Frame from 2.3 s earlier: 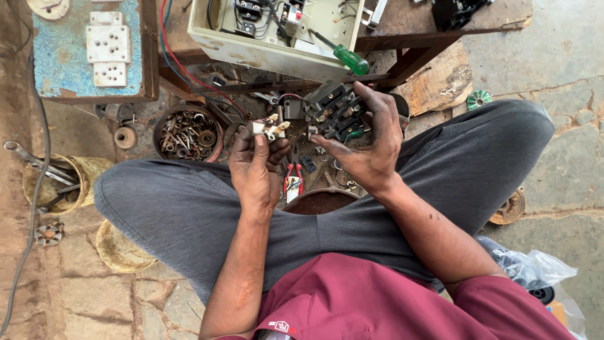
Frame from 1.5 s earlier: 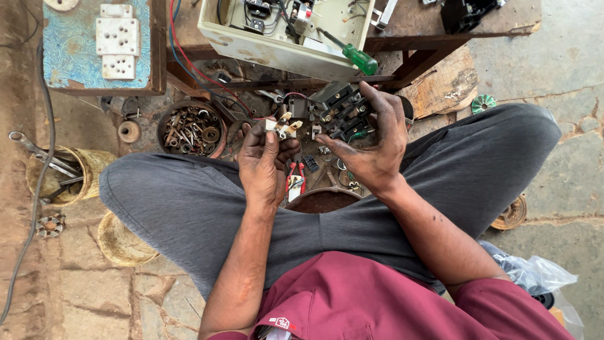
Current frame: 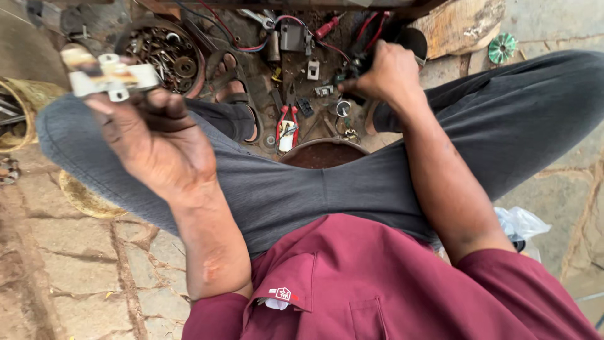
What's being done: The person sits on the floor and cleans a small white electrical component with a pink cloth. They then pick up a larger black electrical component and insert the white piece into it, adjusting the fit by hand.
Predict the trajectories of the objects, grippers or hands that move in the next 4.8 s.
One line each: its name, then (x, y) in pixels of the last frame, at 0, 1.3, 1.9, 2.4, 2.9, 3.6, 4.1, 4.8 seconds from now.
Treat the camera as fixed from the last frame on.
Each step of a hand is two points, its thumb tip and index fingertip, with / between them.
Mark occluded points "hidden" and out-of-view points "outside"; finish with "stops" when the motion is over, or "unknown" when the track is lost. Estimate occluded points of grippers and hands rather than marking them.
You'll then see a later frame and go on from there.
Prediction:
small white contact carrier with brass prongs: (111, 76) (176, 62) (214, 68) (249, 78) (267, 88) (274, 90) (282, 91) (276, 94)
black contactor block with grey side: (358, 68) (384, 45) (454, 79) (454, 79) (454, 79) hidden hidden hidden
black contactor housing with screw terminals: hidden hidden hidden outside (478, 22) (425, 36) (408, 56) (379, 80)
left hand: (98, 110)/(118, 87) (156, 76)/(165, 53) (196, 78)/(207, 61) (230, 80)/(235, 65) (250, 90)/(251, 74) (257, 91)/(258, 74) (265, 95)/(266, 73) (237, 102)/(255, 82)
right hand: (341, 90)/(381, 57) (382, 41)/(376, 55) outside outside (567, 10)/outside (490, 29)/(409, 8) (444, 101)/(384, 29) (363, 120)/(418, 41)

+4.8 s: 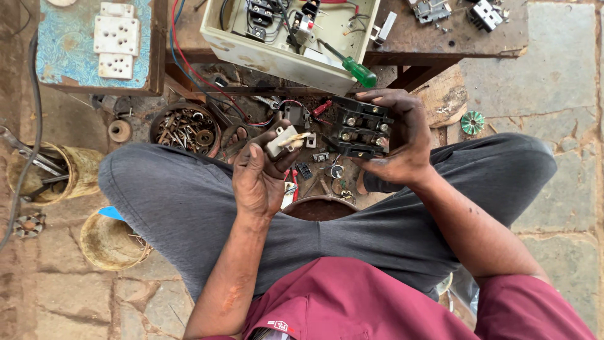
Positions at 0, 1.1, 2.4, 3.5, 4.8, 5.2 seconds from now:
small white contact carrier with brass prongs: (287, 142) (292, 139) (295, 144) (311, 138) (310, 145) (309, 142)
black contactor housing with screw terminals: (361, 129) (359, 131) (359, 122) (340, 131) stops
left hand: (259, 146)/(272, 133) (288, 150)/(281, 119) (286, 155)/(280, 123) (318, 148)/(302, 121) (317, 147)/(301, 135) (319, 147)/(296, 133)
right hand: (351, 157)/(380, 102) (351, 156)/(378, 106) (357, 154)/(361, 89) (325, 152)/(344, 110) stops

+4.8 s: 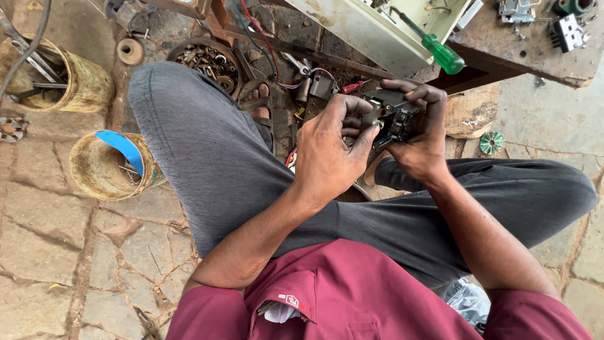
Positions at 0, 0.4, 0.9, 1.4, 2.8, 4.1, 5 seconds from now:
small white contact carrier with brass prongs: (371, 122) (369, 119) (371, 117) (369, 120) (374, 119) (373, 124) (359, 130)
left hand: (377, 127)/(365, 109) (378, 128)/(361, 104) (377, 127)/(358, 106) (376, 127)/(356, 109) (380, 127)/(347, 92) (375, 133)/(353, 96) (372, 139)/(342, 94)
right hand: (369, 134)/(409, 97) (369, 132)/(408, 96) (369, 134)/(409, 94) (368, 135)/(407, 95) (374, 135)/(411, 99) (370, 135)/(408, 98) (362, 139)/(402, 109)

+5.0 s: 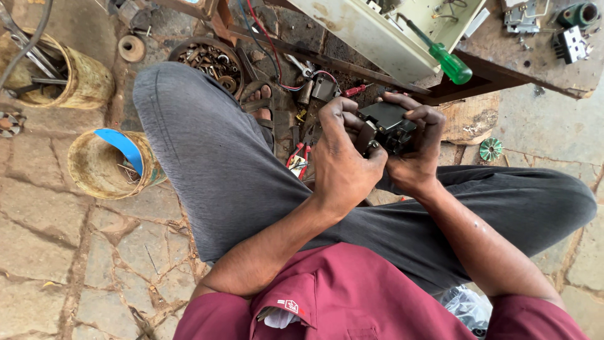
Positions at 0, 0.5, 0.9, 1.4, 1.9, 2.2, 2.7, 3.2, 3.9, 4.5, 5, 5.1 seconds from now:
small white contact carrier with brass prongs: (366, 137) (365, 137) (364, 138) (366, 130) (361, 129) (362, 131) (358, 122) (357, 121) (386, 130) stops
left hand: (379, 146)/(350, 101) (379, 144)/(342, 99) (378, 145)/(342, 101) (377, 137)/(343, 92) (373, 134)/(340, 99) (372, 139)/(343, 98) (355, 133)/(332, 88) (349, 125)/(346, 90) (380, 138)/(397, 115) (384, 137)/(399, 107) (380, 135)/(400, 96) (381, 136)/(400, 96)
right hand: (368, 145)/(409, 117) (363, 146)/(406, 113) (357, 147)/(403, 112) (358, 141)/(387, 103) (358, 142)/(389, 106) (363, 140)/(393, 107) (369, 145)/(398, 100) (366, 151)/(394, 100) (366, 139)/(399, 109) stops

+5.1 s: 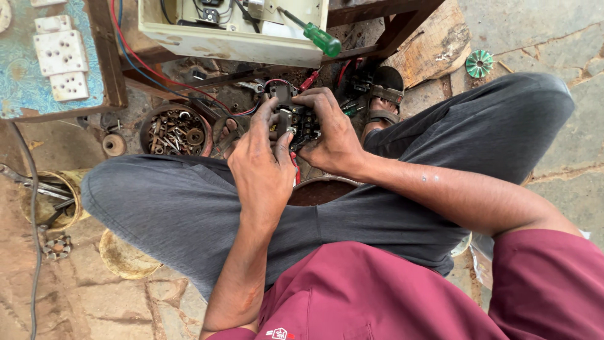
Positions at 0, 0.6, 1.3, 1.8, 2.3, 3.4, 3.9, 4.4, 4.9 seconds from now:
small white contact carrier with brass prongs: (283, 125) (283, 123) (285, 124) (283, 124) (283, 124) (282, 120) (280, 133) (284, 138) (277, 135)
black contactor housing with screw terminals: (302, 125) (302, 125) (302, 124) (301, 124) (302, 125) (299, 124) (283, 136) (288, 139) (275, 137)
left hand: (288, 133)/(273, 96) (289, 134)/(268, 95) (291, 135)/(268, 96) (291, 134)/(268, 96) (290, 132)/(268, 99) (292, 132)/(271, 104) (275, 146)/(272, 116) (285, 145)/(266, 114) (276, 149)/(253, 114)
right hand: (293, 139)/(298, 99) (292, 141)/(296, 101) (291, 139)/(295, 100) (294, 141)/(298, 101) (294, 139)/(297, 101) (298, 140)/(294, 101) (285, 154)/(277, 107) (288, 157)/(275, 113) (289, 136)/(277, 109)

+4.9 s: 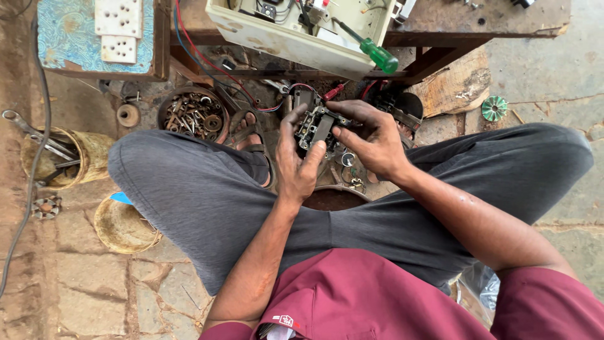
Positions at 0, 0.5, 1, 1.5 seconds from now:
black contactor housing with screw terminals: (321, 131) (323, 128) (325, 125) (335, 118)
right hand: (334, 133)/(328, 105) (334, 125)/(330, 104) (337, 133)/(333, 100) (338, 121)/(342, 92)

